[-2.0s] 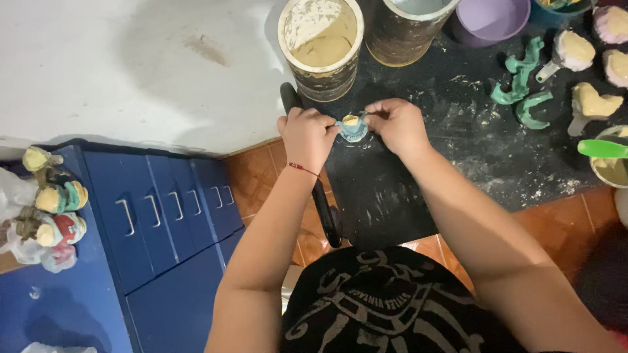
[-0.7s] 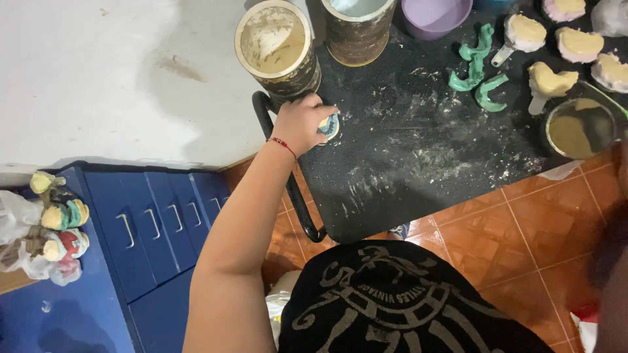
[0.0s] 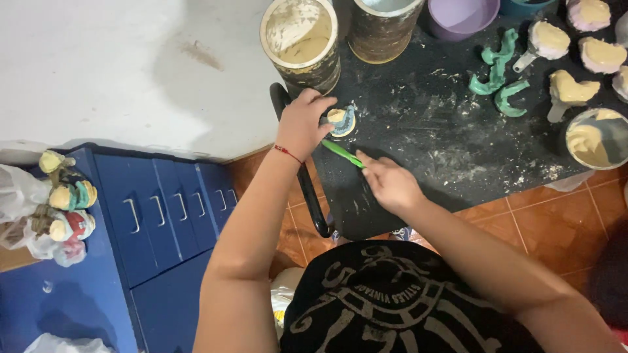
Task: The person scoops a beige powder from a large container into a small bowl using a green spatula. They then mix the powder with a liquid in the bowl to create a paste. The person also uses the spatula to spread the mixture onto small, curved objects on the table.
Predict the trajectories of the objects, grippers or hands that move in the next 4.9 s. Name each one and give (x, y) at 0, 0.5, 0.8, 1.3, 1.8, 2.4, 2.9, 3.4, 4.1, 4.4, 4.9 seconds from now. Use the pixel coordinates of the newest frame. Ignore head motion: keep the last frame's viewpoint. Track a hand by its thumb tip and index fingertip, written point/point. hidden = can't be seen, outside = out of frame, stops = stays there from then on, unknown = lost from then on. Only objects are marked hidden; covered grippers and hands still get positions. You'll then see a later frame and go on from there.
green spatula: (345, 155) (357, 145) (375, 133) (374, 102) (354, 95) (359, 82) (345, 95) (349, 92) (342, 93) (346, 92) (347, 94)
left hand: (333, 127)/(336, 102) (336, 130)/(318, 113) (332, 129)/(318, 115) (335, 133)/(322, 116) (333, 130)/(321, 116) (315, 124)/(320, 118) (309, 127)/(321, 123) stops
right hand: (365, 172)/(357, 160) (380, 162)/(368, 146) (401, 141)/(389, 129) (400, 93)/(388, 91) (371, 87)/(366, 83) (381, 71)/(365, 66) (366, 78)/(349, 80) (370, 74)/(354, 77) (362, 84)/(345, 81) (367, 78)/(350, 79) (369, 78)/(351, 81)

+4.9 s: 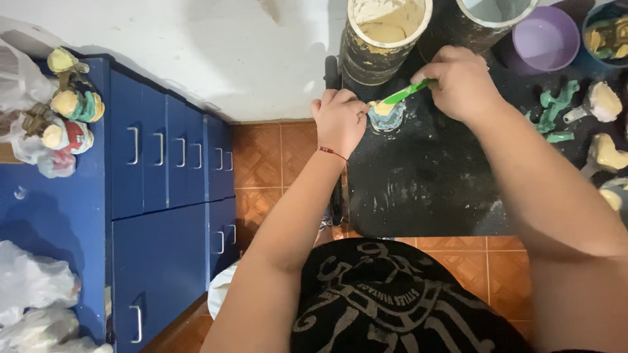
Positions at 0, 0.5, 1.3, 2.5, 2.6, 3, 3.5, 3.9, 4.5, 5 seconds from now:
green spatula: (408, 91) (424, 86) (405, 89) outside outside outside (626, 231) outside (445, 102) (393, 96)
left hand: (356, 109)/(368, 115) (355, 110)/(368, 116) (347, 111)/(356, 107) (607, 254)/outside (612, 252)/outside (604, 232)/outside (611, 236)/outside (618, 244)/outside (383, 160)/(383, 150) (375, 167)/(365, 166)
right hand: (432, 83)/(414, 80) (452, 81)/(434, 72) (425, 86)/(411, 81) outside outside outside outside/(627, 245) outside (471, 113)/(472, 99) (413, 88)/(409, 81)

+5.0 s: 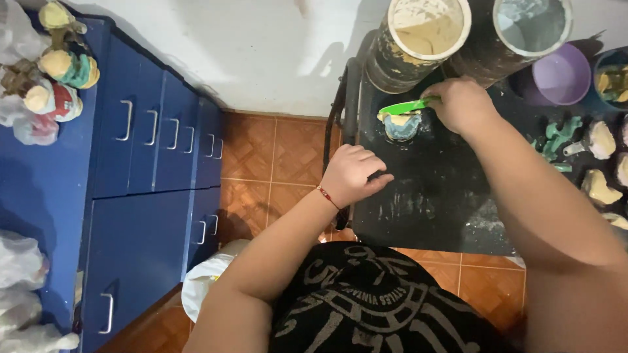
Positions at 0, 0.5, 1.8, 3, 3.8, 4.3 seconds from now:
green spatula: (410, 106) (396, 106) hidden hidden (397, 102) (427, 108)
right hand: (432, 101)/(428, 94) (439, 103)/(426, 100) (396, 113)/(398, 119) (399, 114)/(399, 122) (417, 91)/(426, 97) (461, 108)/(439, 103)

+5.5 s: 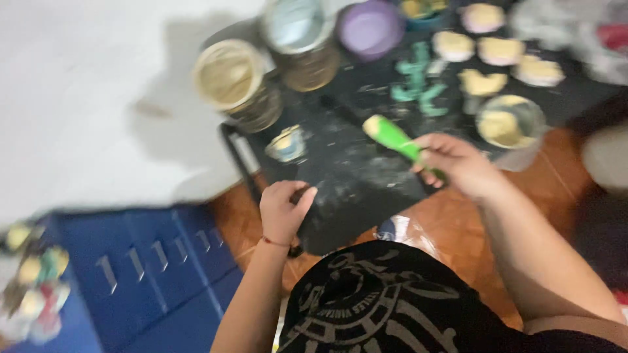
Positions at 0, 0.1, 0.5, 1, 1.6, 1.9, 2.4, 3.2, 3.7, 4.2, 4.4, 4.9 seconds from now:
green spatula: (402, 144) (492, 131) (530, 134) (568, 154) (565, 152) (570, 121) (470, 137) (268, 214) (249, 230) (267, 228) (277, 202) (283, 241)
small gray mixing bowl: (510, 123) (510, 123) (510, 123) (510, 123) (510, 123) (508, 123) (421, 165) (265, 215) (275, 206) (274, 213) (281, 209) (264, 225)
left hand: (315, 189)/(308, 187) (356, 188)/(348, 183) (517, 155)/(538, 84) (520, 149)/(533, 86) (523, 145)/(537, 83) (507, 126)/(478, 102) (424, 173)/(410, 140) (235, 240)/(228, 194) (232, 217)/(241, 193) (247, 222)/(249, 193) (258, 218)/(253, 191) (209, 252)/(238, 206)
right hand: (422, 157)/(410, 150) (503, 147)/(498, 141) (550, 160)/(546, 147) (600, 185)/(589, 171) (601, 166)/(586, 170) (576, 128)/(564, 131) (481, 146)/(468, 156) (304, 212)/(291, 205) (282, 242)/(271, 230) (294, 230)/(287, 223) (306, 197)/(297, 191) (294, 257)/(290, 252)

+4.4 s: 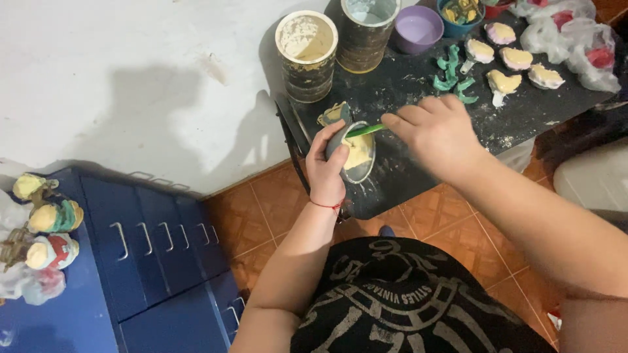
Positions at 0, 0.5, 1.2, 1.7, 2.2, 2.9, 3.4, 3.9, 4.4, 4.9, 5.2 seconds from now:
green spatula: (367, 130) (353, 182) (411, 89) (388, 86) (387, 89) (387, 89) (384, 108) (399, 96) (390, 131) (380, 90) (382, 89)
small gray mixing bowl: (353, 152) (345, 157) (354, 178) (365, 179) (364, 177) (360, 175) (372, 111) (379, 113) (349, 116) (340, 156) (343, 158)
left hand: (347, 145)/(338, 125) (312, 160)/(330, 131) (331, 168)/(337, 158) (346, 167)/(348, 160) (345, 165)/(347, 157) (337, 164)/(344, 155) (349, 94)/(357, 96) (387, 106)/(372, 86) (335, 109)/(324, 99) (312, 151)/(318, 137) (316, 152)/(322, 137)
right hand: (400, 123)/(389, 119) (366, 195)/(358, 193) (429, 81)/(426, 89) (408, 75)/(413, 79) (403, 88)/(403, 85) (403, 90)/(402, 87) (409, 107)/(402, 98) (427, 97)/(421, 95) (417, 131)/(399, 130) (402, 90)/(393, 85) (403, 89)/(398, 86)

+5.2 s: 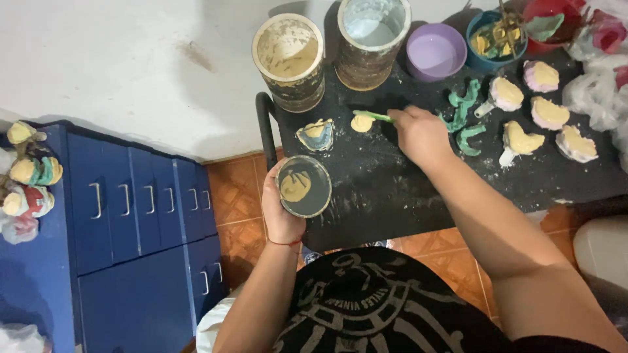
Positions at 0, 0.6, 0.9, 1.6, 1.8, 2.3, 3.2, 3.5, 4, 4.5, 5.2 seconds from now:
green spatula: (376, 116) (384, 117) (386, 121) (355, 201) (367, 212) (333, 175) (321, 187) stops
small gray mixing bowl: (304, 186) (304, 188) (309, 187) (334, 201) (315, 204) (330, 201) (328, 196) stops
green curved dental mold: (467, 95) (467, 95) (467, 95) (467, 95) (467, 95) (467, 95) (467, 95) (467, 95) (464, 91) (409, 117) (359, 120)
left hand: (272, 177)/(288, 160) (259, 186)/(284, 162) (270, 180)/(286, 162) (312, 182)/(326, 170) (297, 186)/(313, 175) (317, 215)/(310, 188) (318, 217)/(324, 212) (338, 220)/(341, 212) (369, 223)/(372, 213) (335, 148)/(339, 138) (351, 124)/(347, 111)
right hand: (395, 123)/(391, 118) (398, 129)/(402, 126) (402, 137)/(397, 129) (373, 211)/(370, 210) (388, 221)/(383, 223) (352, 189)/(348, 183) (487, 118)/(486, 120) (485, 88)/(484, 81) (467, 87)/(476, 81) (415, 112)/(422, 103) (366, 115)/(377, 109)

